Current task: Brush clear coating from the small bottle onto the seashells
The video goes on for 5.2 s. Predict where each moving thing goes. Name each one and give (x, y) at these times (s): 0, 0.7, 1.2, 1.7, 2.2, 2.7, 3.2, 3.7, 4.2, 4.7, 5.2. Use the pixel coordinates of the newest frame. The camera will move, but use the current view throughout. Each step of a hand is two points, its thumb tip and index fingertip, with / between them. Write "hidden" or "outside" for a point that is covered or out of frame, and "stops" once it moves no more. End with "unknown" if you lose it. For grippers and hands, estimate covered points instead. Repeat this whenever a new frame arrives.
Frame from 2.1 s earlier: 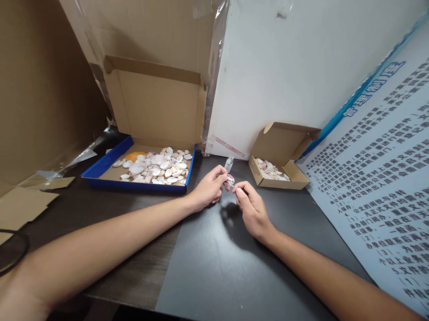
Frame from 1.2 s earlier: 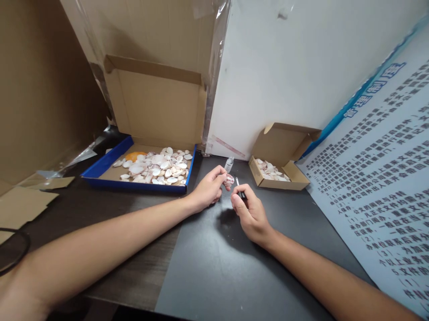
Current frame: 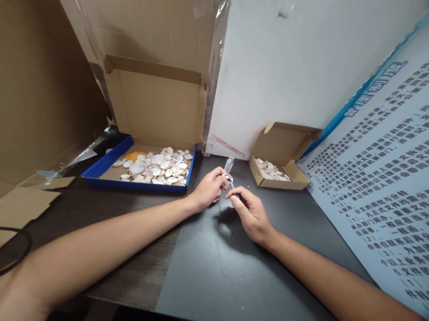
black bottle cap with brush: (237, 193) (239, 194) (236, 198) (243, 191) (240, 193) (242, 191) (244, 188) (247, 188) (252, 183) (254, 181) (252, 180)
left hand: (228, 179)/(227, 180) (228, 179)/(227, 180) (229, 178)/(228, 180) (232, 180)/(227, 180) (234, 178)/(228, 181) stops
right hand: (231, 198)/(226, 202) (233, 198)/(227, 202) (231, 199)/(228, 203) (236, 197)/(234, 196) (233, 197)/(229, 195) (236, 196)/(232, 192) (236, 194)/(232, 190) (242, 187)/(237, 185) (245, 184)/(240, 182) (249, 180)/(241, 179) (248, 175)/(239, 180)

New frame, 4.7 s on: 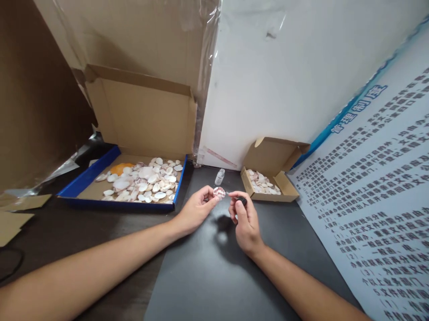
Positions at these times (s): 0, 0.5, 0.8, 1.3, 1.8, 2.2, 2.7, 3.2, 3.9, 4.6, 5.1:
black bottle cap with brush: (241, 201) (240, 199) (241, 202) (243, 202) (241, 204) (242, 203) (243, 202) (242, 202) (237, 204) (230, 206) (233, 202)

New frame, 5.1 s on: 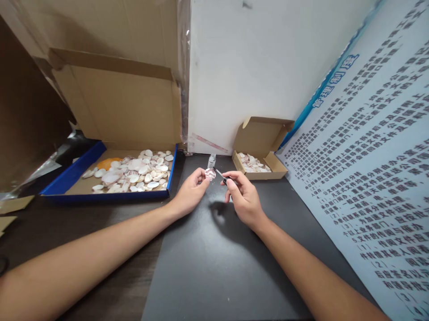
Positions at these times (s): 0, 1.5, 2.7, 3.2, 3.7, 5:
black bottle cap with brush: (225, 180) (227, 186) (226, 183) (230, 181) (224, 187) (220, 157)
right hand: (228, 181)/(222, 178) (231, 180)/(224, 186) (232, 180)/(224, 181) (234, 179)/(227, 180) (228, 182)/(226, 182) (217, 154)/(213, 158)

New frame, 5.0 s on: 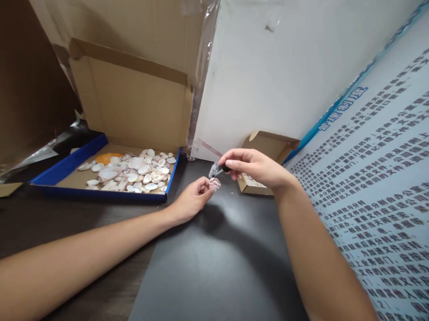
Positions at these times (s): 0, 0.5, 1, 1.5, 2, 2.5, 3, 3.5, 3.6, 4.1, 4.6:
purple-speckled white seashell: (215, 184) (215, 184) (215, 185) (215, 187) (216, 190) (216, 191) (217, 192) (218, 203) (217, 200) (214, 218) (213, 217)
black bottle cap with brush: (226, 168) (221, 177) (219, 180) (233, 158) (229, 154) (226, 156) (222, 159) stops
left hand: (220, 187)/(212, 191) (218, 188)/(210, 192) (220, 189)/(210, 193) (219, 189)/(211, 193) (221, 192)/(211, 196) (221, 194)/(213, 197) (221, 194)/(214, 198) (219, 199)/(216, 210) (220, 200)/(216, 208) (215, 204)/(209, 210) (219, 175)/(215, 170)
right hand: (224, 164)/(219, 167) (218, 172)/(213, 177) (218, 177)/(213, 181) (233, 157)/(229, 160) (228, 157)/(223, 154) (223, 155)/(221, 153) (219, 160)/(216, 158) stops

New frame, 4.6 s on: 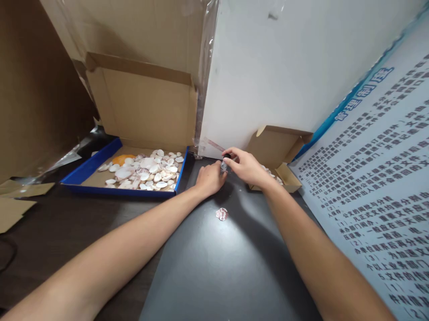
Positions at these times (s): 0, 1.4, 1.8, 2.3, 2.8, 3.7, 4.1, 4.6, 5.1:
black bottle cap with brush: (227, 158) (236, 157) (243, 152) (237, 155) (238, 155) (239, 157) (239, 158) (239, 159) (244, 155)
small clear bottle: (223, 167) (229, 169) (229, 170) (230, 169) (231, 170) stops
left hand: (226, 172)/(222, 168) (232, 175)/(227, 174) (232, 176)/(227, 176) (233, 176)/(227, 177) (233, 176)/(227, 178) (236, 175)/(230, 175) stops
right hand: (225, 159)/(221, 157) (237, 151)/(235, 160) (244, 145)/(241, 152) (233, 154)/(230, 155) (235, 153)/(232, 155) (235, 150)/(245, 164) (233, 150)/(247, 164) (234, 150)/(244, 166) (241, 145)/(252, 160)

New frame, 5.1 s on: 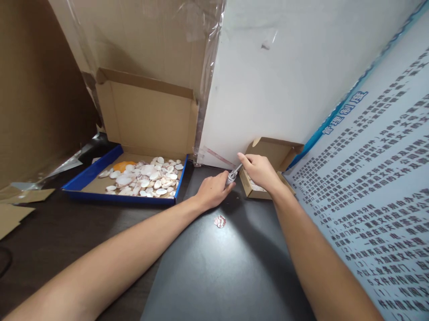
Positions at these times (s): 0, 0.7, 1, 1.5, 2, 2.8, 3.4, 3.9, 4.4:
purple-speckled white seashell: (220, 221) (220, 221) (220, 221) (220, 221) (219, 220) (205, 187) (208, 188) stops
black bottle cap with brush: (241, 164) (249, 159) (243, 162) (245, 162) (242, 160) (230, 184) (225, 192) stops
small clear bottle: (232, 177) (230, 177) (221, 174) stops
left hand: (234, 184)/(228, 182) (232, 183)/(227, 184) (224, 179)/(219, 178) (219, 188)/(215, 186) (223, 224)/(221, 221) (209, 188)/(206, 193) (213, 189)/(207, 193) stops
right hand: (239, 154)/(249, 169) (248, 149)/(254, 165) (244, 153)/(251, 167) (243, 154)/(252, 167) (237, 154)/(245, 166) (227, 186)/(228, 182) (220, 196)/(223, 190) stops

